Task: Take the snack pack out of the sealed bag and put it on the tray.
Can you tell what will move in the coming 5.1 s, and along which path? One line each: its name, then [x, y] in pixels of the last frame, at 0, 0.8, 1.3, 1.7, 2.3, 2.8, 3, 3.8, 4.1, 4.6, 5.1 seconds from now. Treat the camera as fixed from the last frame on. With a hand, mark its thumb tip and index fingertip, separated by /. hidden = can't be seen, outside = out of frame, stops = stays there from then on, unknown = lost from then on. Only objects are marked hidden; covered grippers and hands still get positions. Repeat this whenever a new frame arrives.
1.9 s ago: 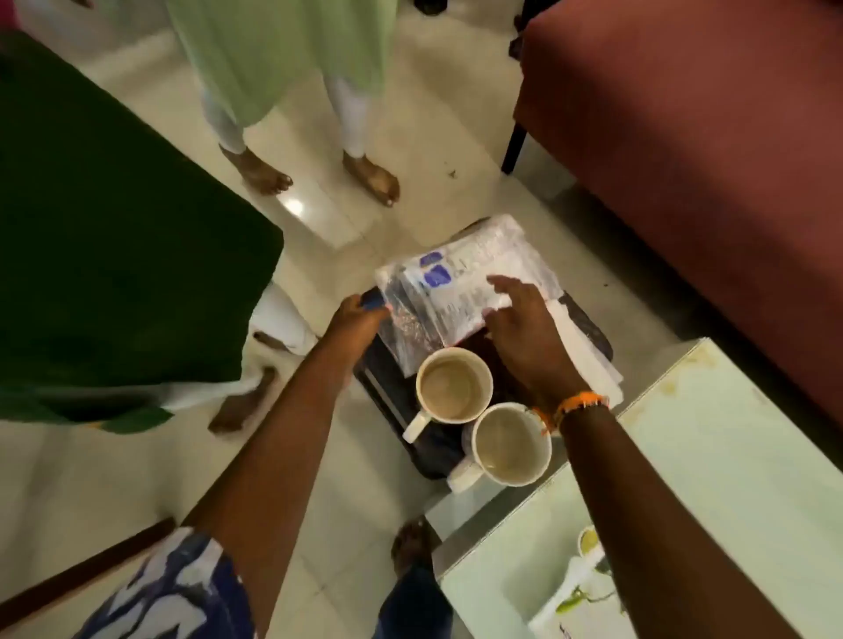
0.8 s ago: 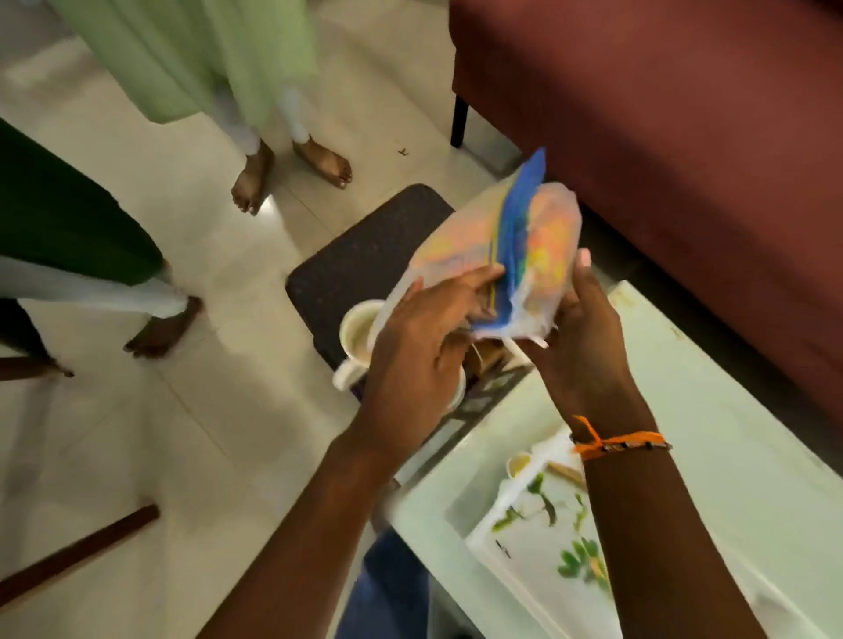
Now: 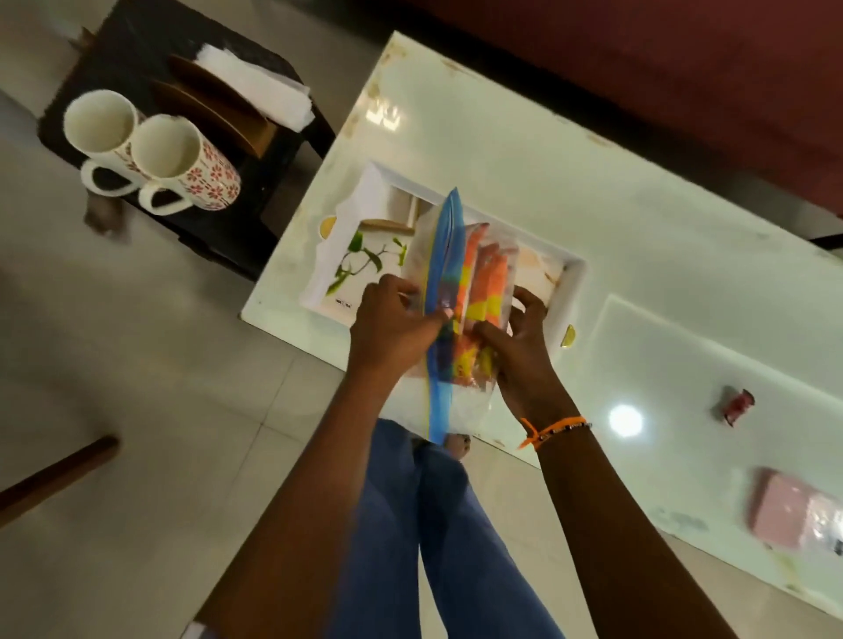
clear zip bag with blue seal: [454, 310] [441, 276] [464, 298] [432, 313] [402, 353] [384, 323] [420, 320] [444, 322] [424, 321] [407, 338] [425, 335]
orange Kurkure snack pack: hidden hidden hidden hidden hidden [482, 299] [595, 286] [572, 288] [572, 297] stops
left hand: [448, 304]/[418, 287] [406, 253]/[420, 242] [383, 263]/[374, 242] [349, 272]/[347, 251] [359, 285]/[372, 271] [409, 317]/[434, 251] [444, 323]/[468, 257] [467, 341]/[487, 259] [420, 328]/[421, 260] [402, 364]/[413, 282] [420, 354]/[433, 272]
right hand: [467, 326]/[498, 292] [476, 243]/[453, 223] [434, 288]/[435, 262] [380, 273]/[379, 247] [370, 335]/[365, 352] [528, 335]/[503, 295] [649, 330]/[640, 284] [571, 322]/[554, 291] [486, 318]/[469, 313] [402, 321]/[407, 345] [602, 348]/[616, 325]

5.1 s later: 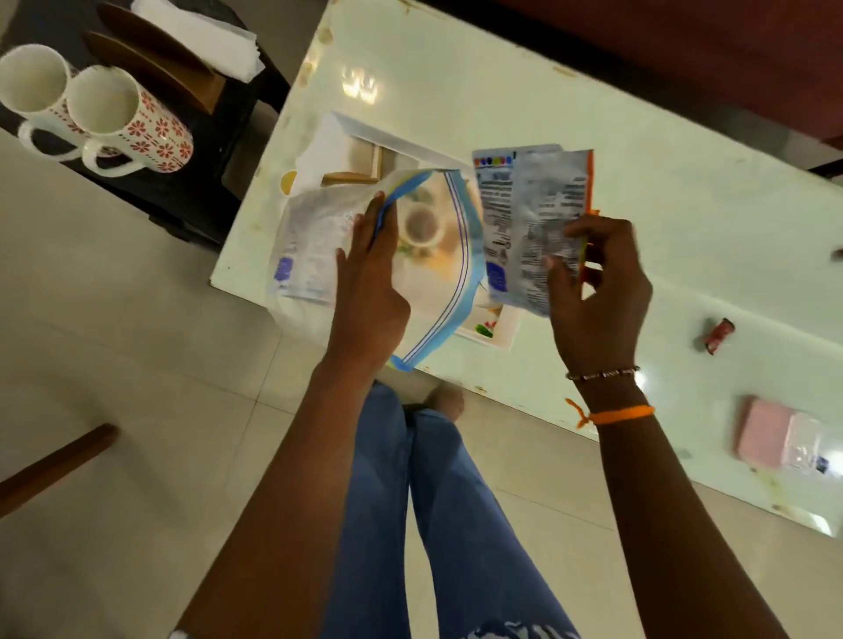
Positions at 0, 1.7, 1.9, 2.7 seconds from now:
clear zip bag with blue seal: [378, 264] [328, 268] [323, 261] [361, 223]
orange Kurkure snack pack: [533, 227] [500, 307] stops
orange Kurkure snack pack: hidden [310, 249] [315, 247] [505, 185]
left hand: [380, 289]/[385, 201] [263, 280]/[239, 214] [295, 279]/[265, 203] [303, 253]/[297, 154]
right hand: [559, 261]/[570, 235] [323, 253]/[330, 254] [325, 242]/[323, 238] [506, 178]/[515, 152]

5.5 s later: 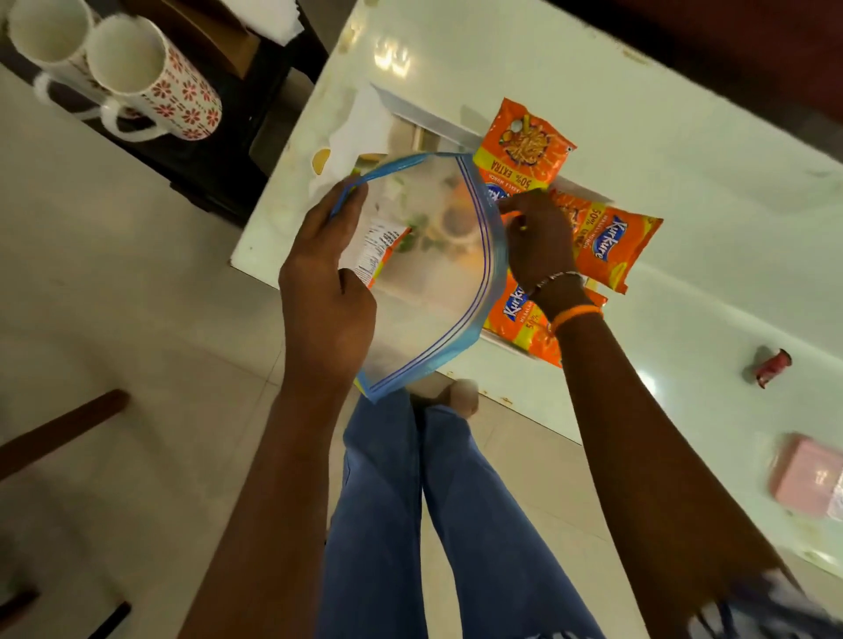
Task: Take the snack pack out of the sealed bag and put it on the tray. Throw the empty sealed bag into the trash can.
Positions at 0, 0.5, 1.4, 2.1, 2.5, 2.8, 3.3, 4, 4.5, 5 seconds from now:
clear zip bag with blue seal: [421, 264] [369, 289] [321, 253] [290, 222] [305, 257] [346, 233] [566, 279] [677, 497] [778, 610] outside
orange Kurkure snack pack: [375, 253] [350, 256] [422, 266] [473, 255] [457, 277] stops
left hand: [332, 284]/[351, 185] [264, 295]/[265, 212] [244, 281]/[264, 170] [175, 262]/[178, 139] [204, 308]/[197, 191] [290, 292]/[239, 178] [433, 201]/[427, 192] [648, 428]/[716, 404] [820, 519]/[834, 497] outside
right hand: [519, 220]/[502, 207] [323, 280]/[332, 260] [451, 270]/[460, 182] [486, 264]/[477, 233] [393, 328]/[405, 278] [309, 409]/[355, 338] [611, 349]/[593, 324] [749, 573]/[795, 552] outside outside

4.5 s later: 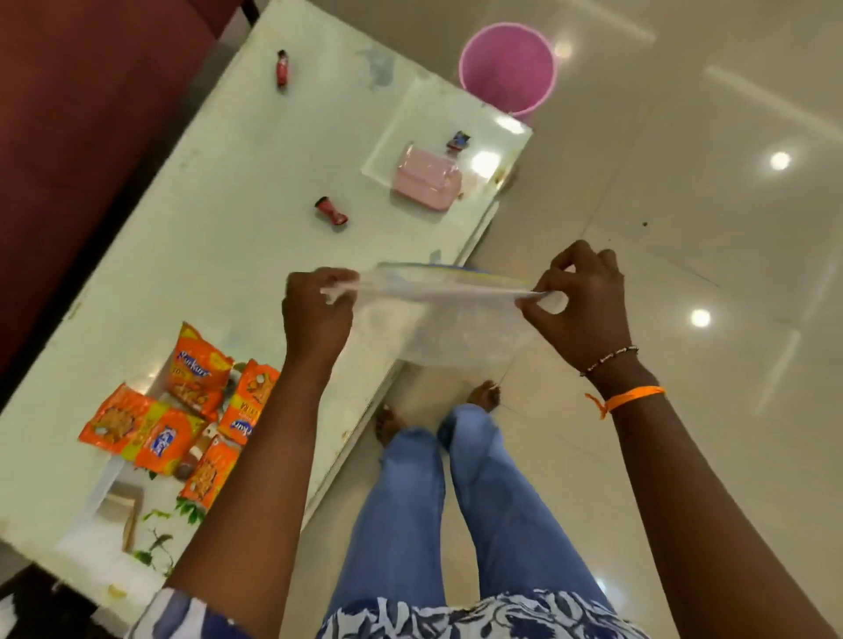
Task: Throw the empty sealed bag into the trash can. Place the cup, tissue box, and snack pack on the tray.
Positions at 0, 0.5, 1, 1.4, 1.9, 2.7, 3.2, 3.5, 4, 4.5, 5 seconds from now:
clear zip bag with blue seal: [441, 310] [530, 244] [536, 189] [550, 58] [513, 55] [498, 72] [498, 72] [498, 72] hidden hidden hidden
left hand: [356, 289]/[347, 269] [525, 273]/[524, 249] [514, 169]/[510, 138] [499, 59]/[512, 31] [504, 22]/[507, 11] [468, 22]/[479, 3] [381, 142]/[380, 115] [299, 385]/[290, 366] outside outside outside
right hand: [523, 301]/[535, 299] [578, 266]/[571, 270] [570, 193]/[569, 176] [599, 54]/[589, 23] [539, 55]/[535, 53] [498, 31]/[487, 21] [401, 131]/[383, 118] [322, 349]/[300, 360] [200, 617]/outside outside outside

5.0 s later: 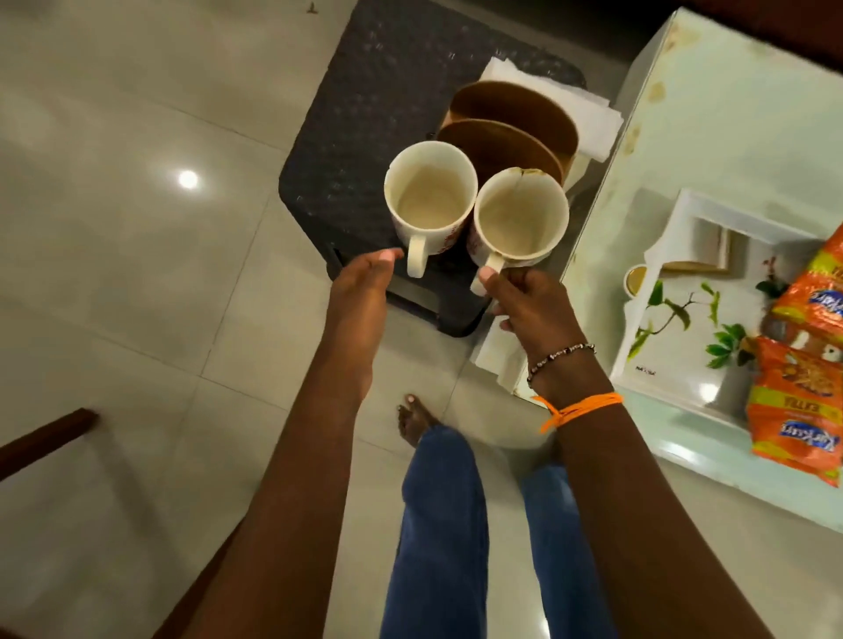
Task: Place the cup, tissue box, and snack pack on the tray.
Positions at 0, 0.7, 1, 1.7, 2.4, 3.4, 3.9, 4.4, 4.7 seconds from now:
white mug with red pattern: [431, 195] [468, 212] [621, 284] [740, 342] [701, 358] [713, 355] stops
white mug with red flowers and chipped rim: [519, 220] [549, 239] [697, 310] [763, 369] [765, 376] [807, 379] stops
brown wooden tissue holder: [508, 134] [508, 134] [508, 134] [508, 134] [508, 134] [497, 128] [501, 167] [732, 250] [752, 288]
left hand: [389, 251]/[400, 244] [450, 266]/[466, 267] [587, 337]/[600, 337] [706, 383]/[729, 390] [686, 398]/[667, 382] [452, 183]/[451, 170] [459, 183]/[444, 144] [646, 265]/[667, 229] [698, 293]/[715, 268]
right hand: [478, 265]/[475, 281] [536, 286]/[531, 300] [681, 368]/[670, 370] [754, 417]/[740, 421] [753, 429]/[751, 433] [526, 147]/[542, 85] [521, 175]/[533, 118] [794, 282]/[807, 235] [796, 314]/[810, 269]

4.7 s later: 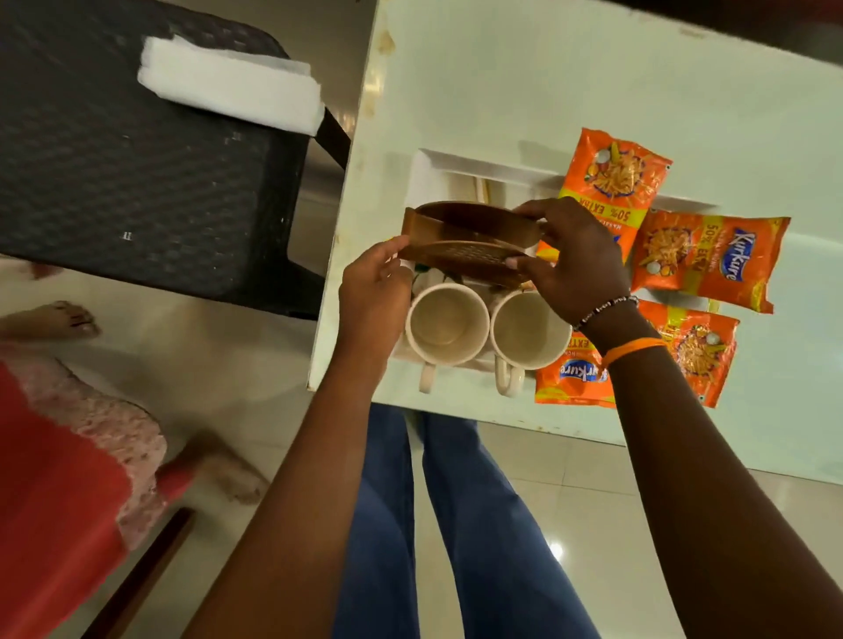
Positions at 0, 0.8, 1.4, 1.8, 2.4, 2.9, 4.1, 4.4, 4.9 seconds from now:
brown wooden tissue holder: [470, 242] [482, 256] [496, 259] stops
stack of white tissues: [232, 84] [232, 84] [232, 84] [248, 92] [473, 221] [485, 258] [497, 258] [427, 255] [427, 255]
left hand: [404, 261]/[418, 232] [424, 256]/[437, 253] [247, 173]/[258, 154] [234, 141]/[258, 146] [419, 227]/[418, 202] [434, 251]/[430, 228] [504, 224]/[511, 214] [617, 245]/[631, 233] [598, 295]/[637, 242]
right hand: [506, 263]/[514, 214] [496, 274]/[503, 232] [302, 135]/[345, 106] [296, 105]/[293, 88] [522, 225]/[527, 203] [561, 270]/[555, 242] [589, 268]/[575, 243] [678, 258]/[678, 235] [763, 247]/[802, 237]

